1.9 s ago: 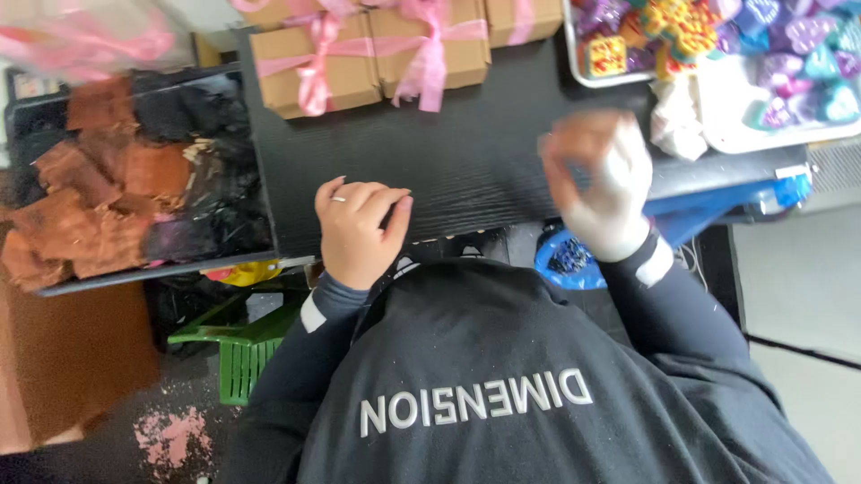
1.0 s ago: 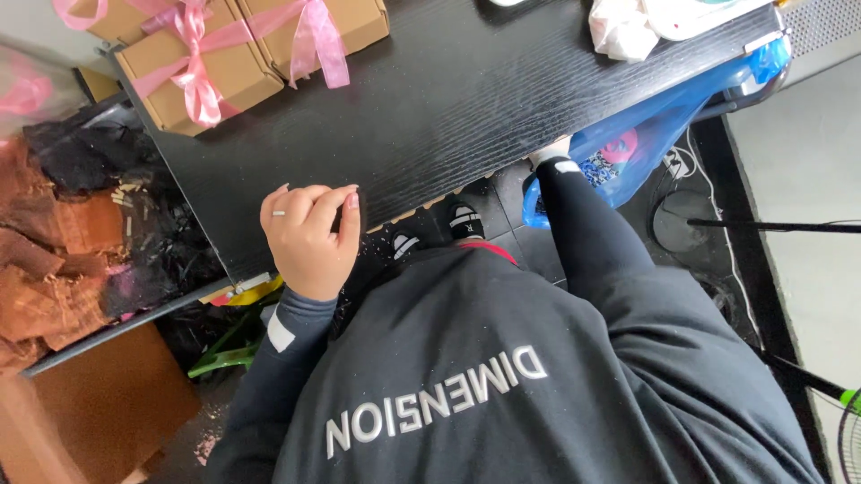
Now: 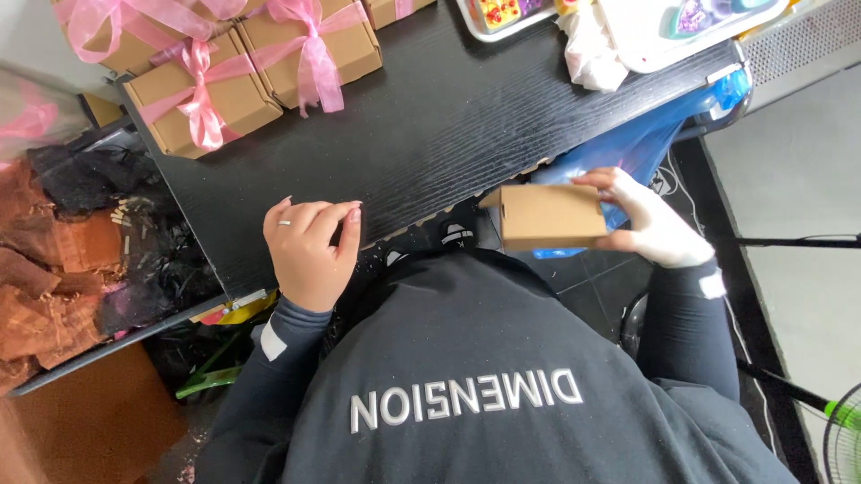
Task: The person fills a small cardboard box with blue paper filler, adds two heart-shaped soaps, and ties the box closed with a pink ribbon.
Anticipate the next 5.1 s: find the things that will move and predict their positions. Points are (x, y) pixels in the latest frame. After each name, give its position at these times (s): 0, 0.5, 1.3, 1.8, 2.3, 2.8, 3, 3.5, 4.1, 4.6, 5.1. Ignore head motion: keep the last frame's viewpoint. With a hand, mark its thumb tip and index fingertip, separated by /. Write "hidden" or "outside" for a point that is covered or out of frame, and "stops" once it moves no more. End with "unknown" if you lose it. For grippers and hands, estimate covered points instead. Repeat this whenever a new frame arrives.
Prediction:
small cardboard box: (549, 216) (557, 145) (409, 114) (443, 86) stops
clump of blue shredded paper filler: hidden hidden hidden hidden (538, 179) (538, 179) (531, 174) (545, 171) (546, 167) (562, 169) (536, 177)
left hand: (356, 210)/(354, 207) (417, 266)/(407, 201) (306, 44)/(259, 3) (527, 242)/(520, 227) (501, 212)/(491, 195) (505, 202)/(495, 192) (500, 202)/(490, 193) (497, 199)/(489, 193) (493, 191)/(488, 186) (489, 186)/(485, 179) (503, 195)/(489, 163)
right hand: (592, 243)/(580, 176) (592, 212)/(542, 115) (517, 221)/(513, 212) (518, 235)/(512, 219) (499, 230)/(493, 217) (529, 217)/(516, 172) (535, 195)/(523, 182) (556, 160)/(558, 149) (545, 181)/(549, 154) (574, 161)/(573, 150) (557, 174)/(553, 157)

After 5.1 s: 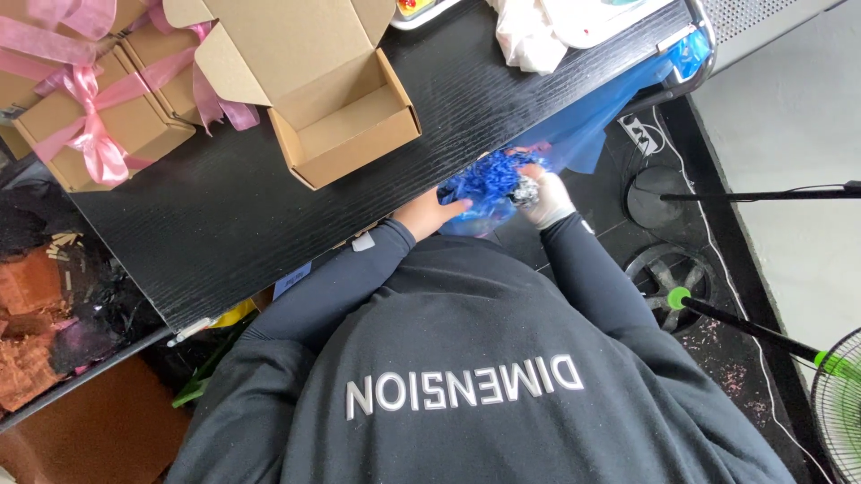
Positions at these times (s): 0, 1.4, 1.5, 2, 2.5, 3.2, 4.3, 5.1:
clump of blue shredded paper filler: (495, 179) (481, 171) (484, 169) (494, 158) (522, 140) (505, 167) (523, 181) (354, 274)
left hand: (468, 199)/(451, 165) (462, 194)/(449, 180) (463, 195)/(449, 182) (462, 193)/(444, 190) (451, 198)/(437, 195) (451, 207)/(444, 193) (462, 213)/(458, 192) (377, 223)/(415, 175)
right hand: (522, 169)/(517, 152) (492, 182)/(491, 156) (496, 169)/(501, 146) (511, 152)/(527, 129) (545, 117)/(518, 104) (521, 156)/(512, 149) (542, 190)/(531, 173) (401, 232)/(403, 208)

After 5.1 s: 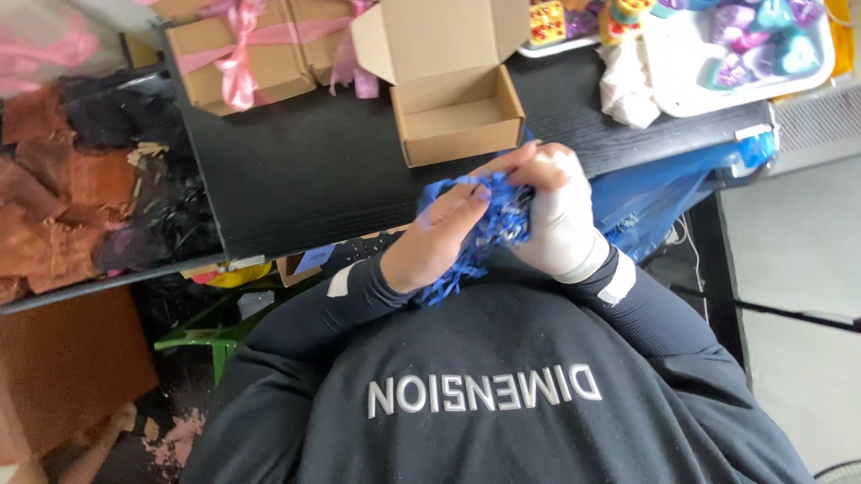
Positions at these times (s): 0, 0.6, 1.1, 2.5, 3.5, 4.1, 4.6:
small cardboard box: (456, 113) (456, 113) (456, 113) (456, 113) (456, 113) (456, 113) (439, 130)
clump of blue shredded paper filler: (484, 218) (459, 193) (486, 212) (484, 189) (468, 192) (427, 197) (464, 151)
left hand: (489, 187)/(526, 157) (413, 148)/(443, 172) (473, 184)/(524, 158) (446, 141)/(511, 132) (408, 138)/(478, 86) (398, 160)/(420, 179) (494, 167)/(479, 115)
right hand: (486, 209)/(509, 183) (462, 267)/(449, 233) (482, 201)/(500, 200) (462, 214)/(455, 171) (472, 184)/(500, 154) (484, 215)/(464, 110) (476, 188)/(481, 170)

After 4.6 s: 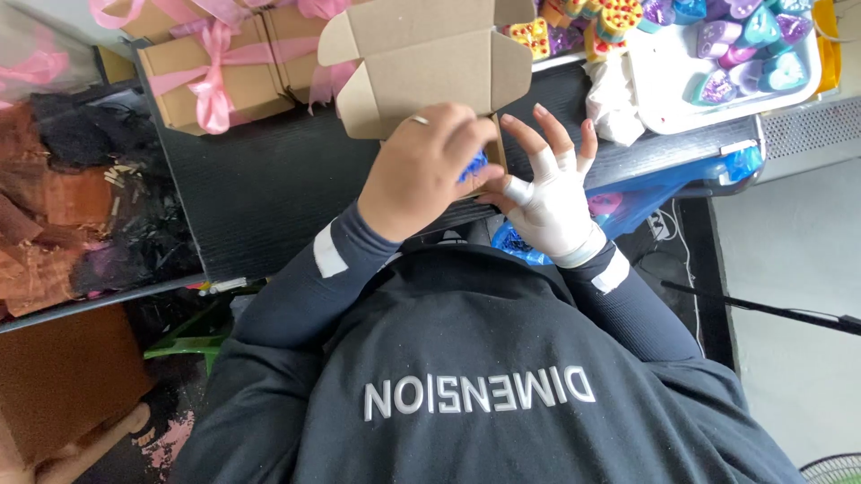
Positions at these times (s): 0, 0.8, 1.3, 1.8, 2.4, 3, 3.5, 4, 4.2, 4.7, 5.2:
small cardboard box: (441, 141) (445, 157) (439, 165) (453, 168) (457, 170) (465, 172) (470, 176) (466, 178) (464, 174) (465, 162) (470, 166)
clump of blue shredded paper filler: (470, 165) (442, 166) (440, 175) (450, 180) (457, 180) (459, 181) (465, 185) (473, 183) (469, 183) (440, 183) (456, 173)
left hand: (500, 182)/(485, 130) (447, 260)/(429, 202) (436, 256)/(430, 188) (440, 234)/(418, 186) (449, 247)/(433, 197) (452, 248)/(438, 203) (462, 238)/(445, 210) (458, 235)/(462, 201) (456, 232)/(455, 209) (457, 230)/(448, 207) (457, 226)/(442, 215)
right hand: (479, 199)/(485, 183) (456, 248)/(463, 190) (471, 237)/(475, 166) (486, 238)/(500, 176) (486, 242)/(499, 177) (486, 256)/(499, 198) (490, 245)/(509, 211) (489, 235)/(491, 213) (483, 228)/(496, 188) (436, 241)/(444, 162) (463, 235)/(470, 207)

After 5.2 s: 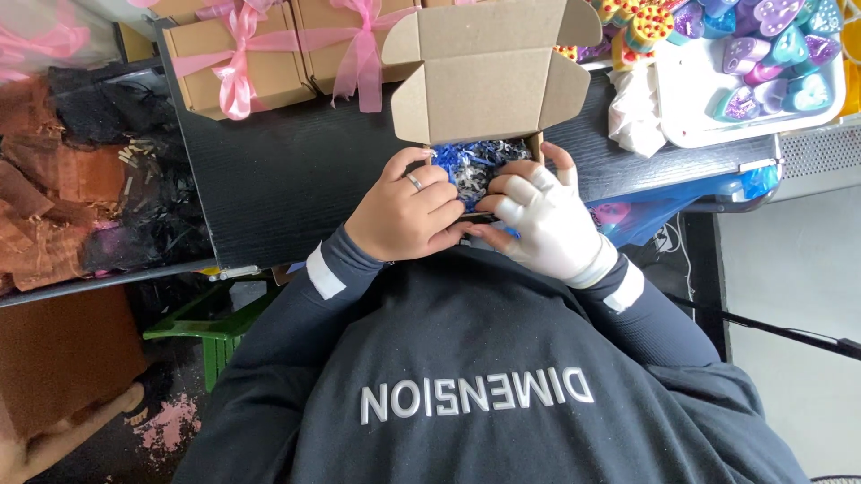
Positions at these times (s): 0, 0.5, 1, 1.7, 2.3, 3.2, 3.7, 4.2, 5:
small cardboard box: (484, 164) (478, 168) (471, 117) stops
clump of blue shredded paper filler: (474, 169) (474, 122) stops
crumpled white tissue: (635, 113) (635, 113) (612, 140) hidden hidden hidden (564, 158) (521, 192) (559, 172)
purple and teal heart soap: (736, 104) (736, 104) (736, 104) (736, 104) (731, 109) (503, 210) (493, 215) (495, 223) (496, 202)
left hand: (469, 223)/(454, 211) (467, 217)/(464, 174) (483, 181)/(479, 144) (494, 181)/(491, 157) (490, 187)/(494, 164) (495, 216)/(515, 180) (477, 210)/(492, 158) (483, 221)/(485, 144) (491, 231)/(499, 187)
right hand: (475, 233)/(483, 204) (587, 156)/(616, 111) (590, 182)/(585, 146) (767, 106)/(775, 103) (694, 120)/(747, 90) (499, 249)/(503, 190) (537, 195)/(580, 135) (518, 222)/(526, 179) (562, 180)/(566, 156)

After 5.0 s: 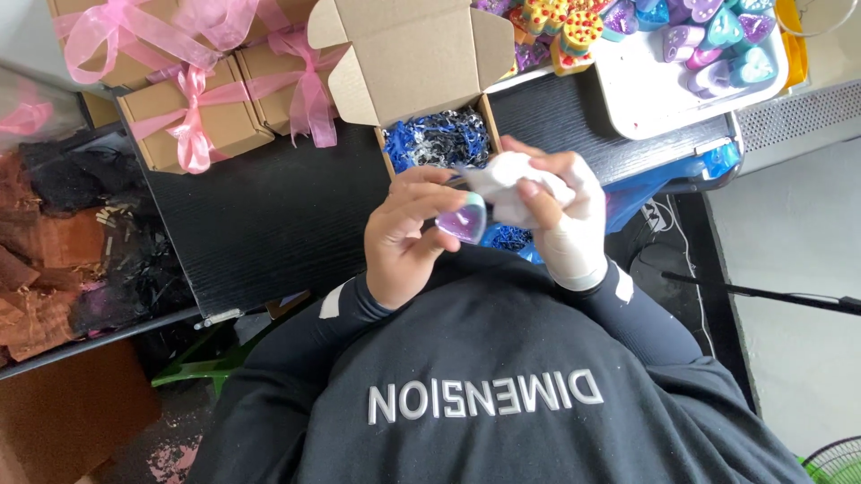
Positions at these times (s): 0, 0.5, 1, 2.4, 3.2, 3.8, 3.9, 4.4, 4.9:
crumpled white tissue: (514, 186) (479, 241) (589, 183) (672, 137) (547, 206) (486, 216) (478, 211) (511, 219) (501, 260)
purple and teal heart soap: (463, 219) (493, 223) (405, 189) (363, 189) stops
lilac heart soap: (682, 43) (682, 43) (682, 43) (650, 80) (471, 225) (453, 229) (451, 230) (450, 220) (496, 227)
left hand: (463, 247)/(464, 204) (491, 257)/(497, 201) (424, 213)/(397, 172) (375, 210)/(338, 163) (477, 252)/(477, 201) (459, 244)/(431, 184) (463, 244)/(434, 181) (474, 243)/(453, 179) (505, 245)/(508, 193)
right hand: (529, 188)/(530, 165) (510, 236)/(466, 208) (582, 148)/(588, 163) (666, 80)/(696, 55) (533, 178)/(524, 165) (464, 238)/(459, 207) (470, 236)/(469, 210) (527, 215)/(514, 184) (528, 224)/(458, 195)

